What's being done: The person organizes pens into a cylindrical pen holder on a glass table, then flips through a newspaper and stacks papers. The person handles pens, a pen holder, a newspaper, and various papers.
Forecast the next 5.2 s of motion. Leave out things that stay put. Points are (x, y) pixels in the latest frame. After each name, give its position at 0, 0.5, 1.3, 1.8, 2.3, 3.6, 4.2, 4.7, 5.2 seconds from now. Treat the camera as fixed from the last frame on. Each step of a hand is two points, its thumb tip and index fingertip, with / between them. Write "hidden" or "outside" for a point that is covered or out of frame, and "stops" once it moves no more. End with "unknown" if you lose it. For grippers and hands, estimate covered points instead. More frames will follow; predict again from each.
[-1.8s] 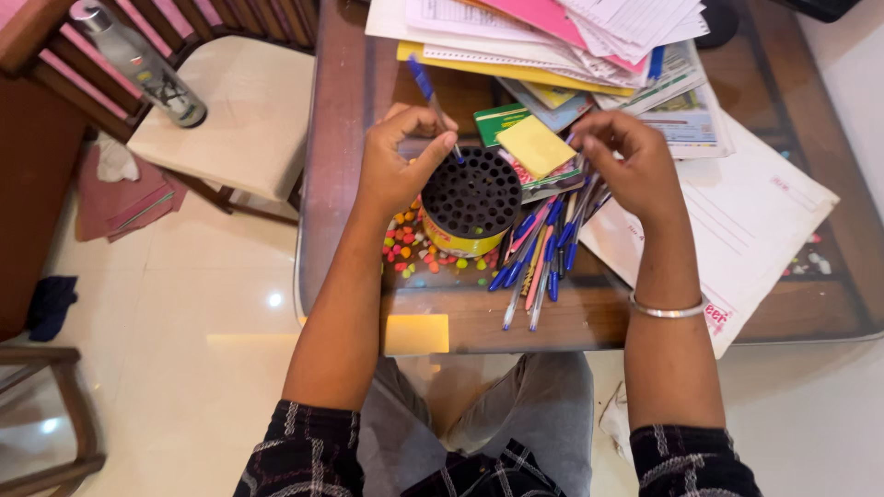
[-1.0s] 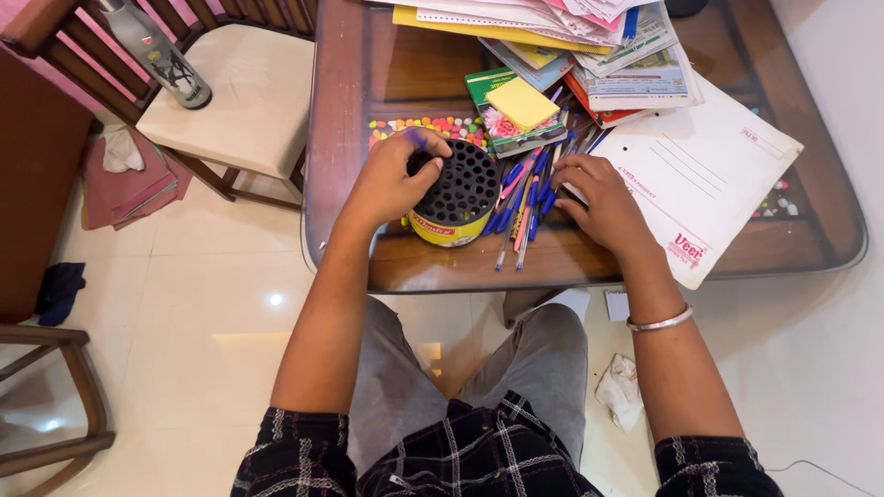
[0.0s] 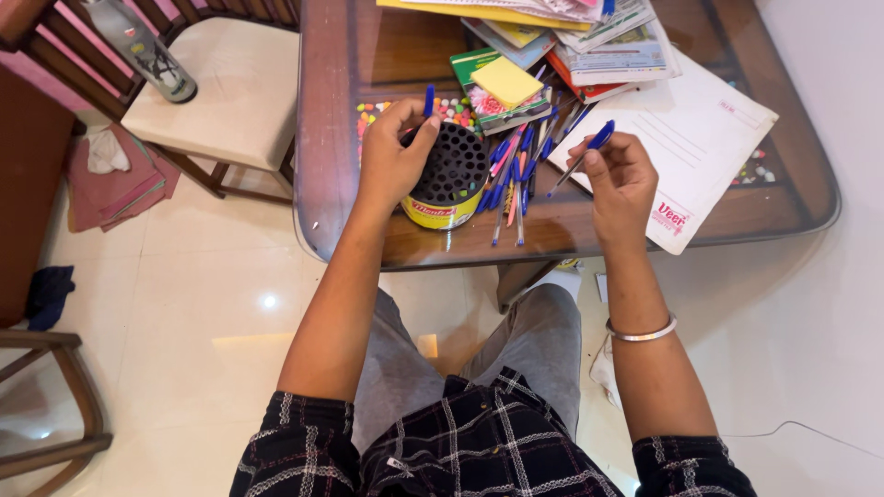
clear ballpoint pen with blue cap: (427, 110) (413, 130) (435, 123) hidden hidden hidden hidden hidden hidden
clear ballpoint pen with blue cap: (581, 157) (579, 167) (568, 167) (516, 41) outside hidden hidden hidden hidden
left hand: (434, 122)/(434, 117) (424, 145)/(435, 141) (463, 114)/(429, 65) (532, 27)/(526, 7) outside outside outside outside outside
right hand: (588, 151)/(590, 143) (589, 160)/(589, 153) (573, 158)/(575, 150) (529, 74)/(536, 55) (537, 103)/(518, 86) outside outside outside (513, 128)/(515, 113)

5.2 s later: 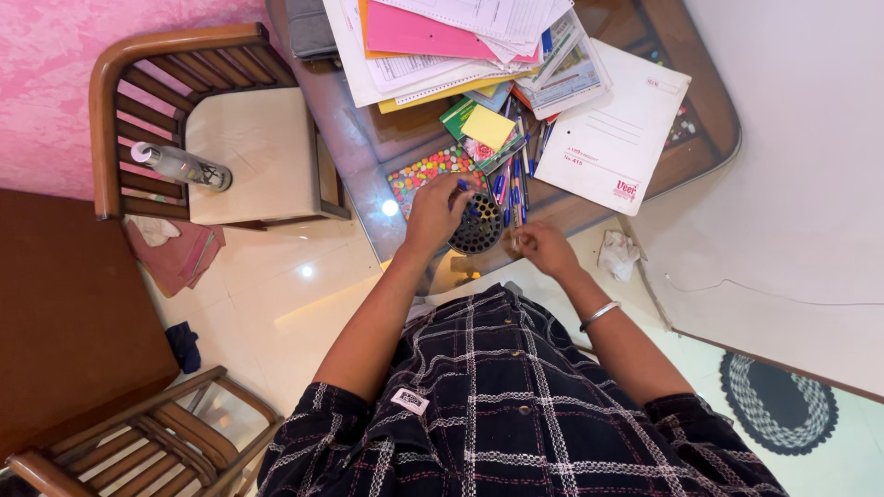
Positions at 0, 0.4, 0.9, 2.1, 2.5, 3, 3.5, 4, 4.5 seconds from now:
clear ballpoint pen with blue cap: (466, 189) (476, 208) (474, 198) (482, 168) (483, 166) hidden hidden hidden (468, 153)
left hand: (471, 192)/(471, 180) (484, 215)/(483, 200) (471, 198)/(477, 193) (485, 173)/(486, 168) (483, 171)/(483, 168) (476, 183)/(477, 173) (476, 186)/(477, 183) (474, 186)/(472, 180) (472, 160)/(471, 151)
right hand: (516, 248)/(515, 234) (520, 252)/(516, 248) (531, 228)/(532, 222) (523, 204)/(526, 199) (535, 205)/(539, 200) (537, 205)/(541, 199) (532, 204)/(535, 198) (531, 209)/(534, 203) (530, 213)/(535, 206)

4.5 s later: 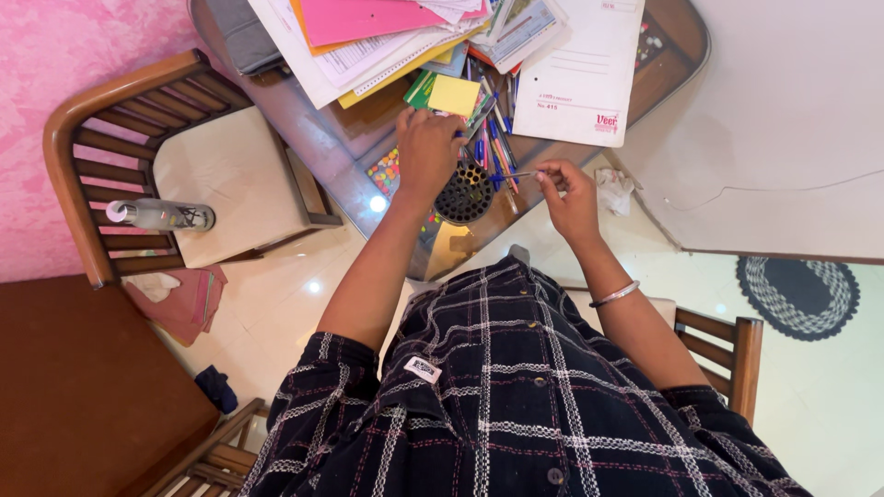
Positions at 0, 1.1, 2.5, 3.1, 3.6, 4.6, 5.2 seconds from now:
clear ballpoint pen with blue cap: (459, 135) (467, 160) hidden hidden hidden hidden hidden
clear ballpoint pen with blue cap: (514, 175) (516, 176) (480, 156) (505, 157) (511, 135) hidden hidden
white pen with blue cap: hidden hidden hidden hidden hidden (541, 188) (567, 125)
left hand: (465, 141)/(462, 131) (480, 166)/(476, 150) (482, 157)/(473, 152) (516, 148)/(518, 132) (525, 141)/(513, 132) (517, 159)/(510, 154) (543, 138)/(550, 116)
right hand: (538, 177)/(540, 169) (535, 179)/(537, 171) (506, 150)/(495, 139) (508, 169)/(503, 160) (539, 193)/(539, 192) (557, 210)/(559, 201) (623, 115)/(619, 111)

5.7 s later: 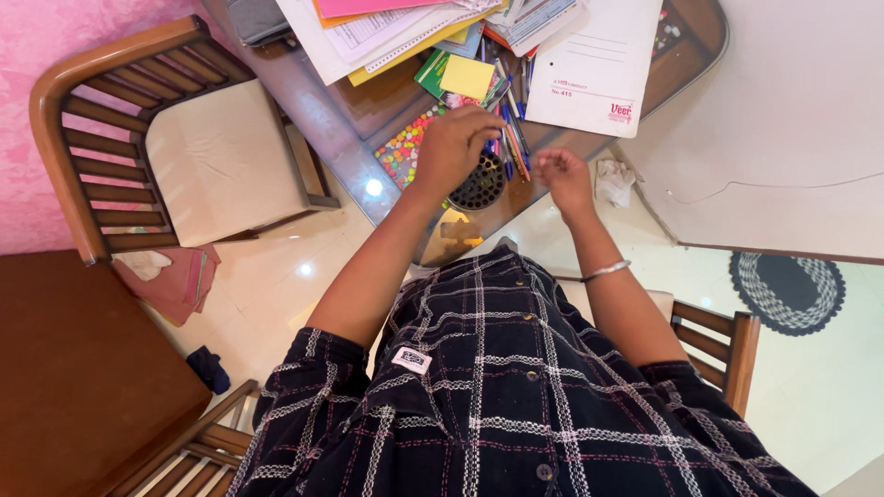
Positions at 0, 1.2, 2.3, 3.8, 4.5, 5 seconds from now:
clear ballpoint pen with blue cap: hidden hidden hidden hidden (532, 140) (466, 138)
peach striped pencil: (518, 155) (518, 155) (518, 155) (518, 155) (518, 155) (539, 164)
left hand: (497, 133)/(500, 123) (492, 154)/(494, 155) (500, 104)/(489, 77) (460, 138)/(457, 135) (520, 160)/(534, 140) (479, 145)/(469, 138)
right hand: (542, 159)/(538, 157) (510, 175)/(520, 167) (562, 123)/(553, 144) (493, 192)/(495, 185) (543, 154)/(549, 135) (534, 190)/(555, 187)

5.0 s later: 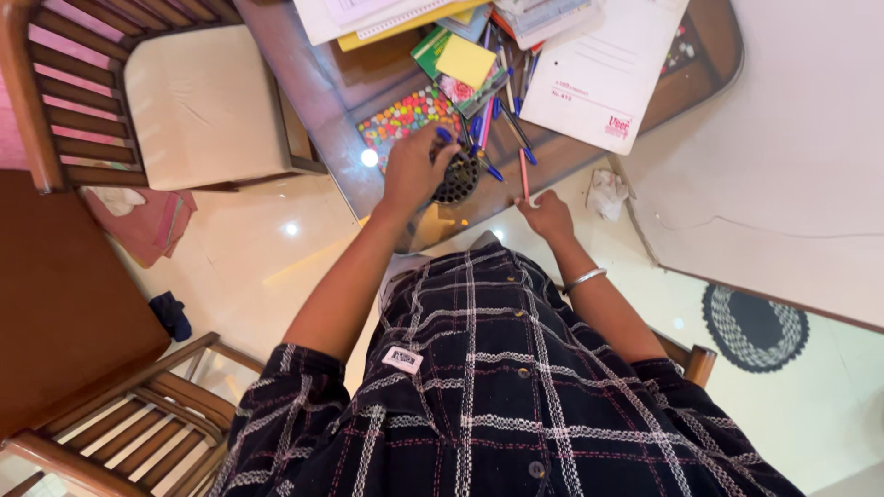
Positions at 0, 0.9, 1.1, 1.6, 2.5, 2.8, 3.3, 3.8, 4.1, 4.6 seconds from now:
clear ballpoint pen with blue cap: (446, 138) (430, 156) (433, 155) hidden hidden hidden hidden hidden hidden hidden
peach striped pencil: (525, 177) (465, 166) (456, 158) hidden hidden hidden hidden hidden hidden hidden
clear ballpoint pen with blue cap: (488, 166) hidden hidden (469, 170) (492, 144) (460, 127) (437, 149) hidden hidden hidden
clear ballpoint pen with blue cap: (521, 142) (521, 142) (521, 142) (521, 142) (521, 142) (521, 142) (504, 153) (503, 134) (481, 122) (444, 149)
left hand: (458, 147)/(449, 138) (434, 166)/(435, 155) (436, 167)/(437, 150) (405, 152)/(408, 140) (478, 151)/(487, 135) (451, 133)/(449, 119) (429, 154)/(431, 140) (459, 147)/(464, 117) (479, 138)/(471, 130) (440, 162)/(440, 149)
right hand: (517, 201)/(540, 203) (477, 170)/(480, 162) (470, 165)/(471, 158) (469, 189)/(479, 172) (497, 148)/(504, 146) (517, 152)/(525, 147) (502, 170)/(513, 165) (515, 136)/(522, 124) (503, 125)/(505, 110) (493, 170)/(498, 145)

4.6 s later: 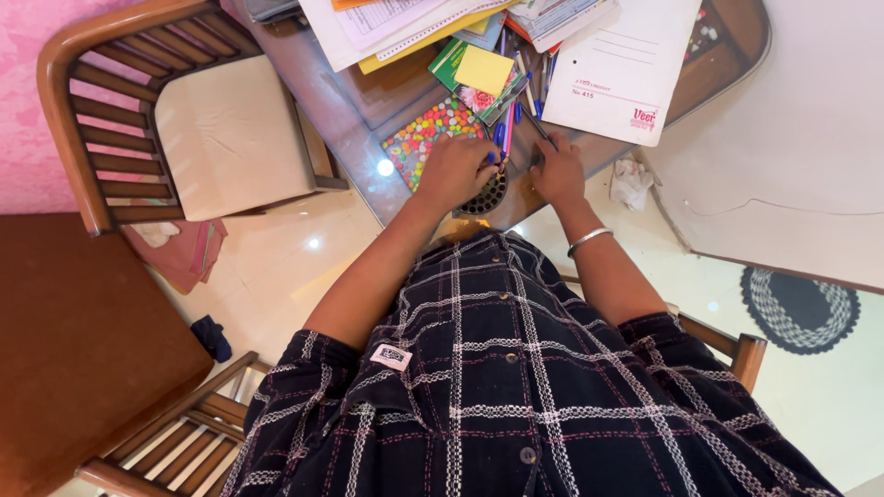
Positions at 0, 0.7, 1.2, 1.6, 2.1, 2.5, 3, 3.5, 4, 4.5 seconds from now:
black pen: (540, 130) (542, 163) (530, 138) (473, 126) (475, 134) (481, 114) hidden hidden hidden hidden
pink pen: (507, 130) (507, 130) (507, 130) (507, 130) (507, 130) (508, 114) (532, 113) (461, 118) (458, 127) hidden
left hand: (496, 172)/(495, 160) (493, 169)/(493, 160) (508, 161)/(516, 130) (482, 138)/(473, 135) (478, 148)/(477, 141) (481, 154)/(480, 138) (506, 142)/(518, 121) (483, 134)/(482, 133) (485, 149)/(483, 144) (506, 125)/(517, 100)
right hand: (537, 171)/(540, 145) (550, 183)/(554, 175) (543, 143)/(550, 133) (543, 139)/(542, 134) (528, 147)/(520, 121) (519, 144)/(523, 133) (546, 116)/(541, 115) (523, 131)/(522, 116) (526, 147)/(535, 136) (527, 113)/(528, 110)

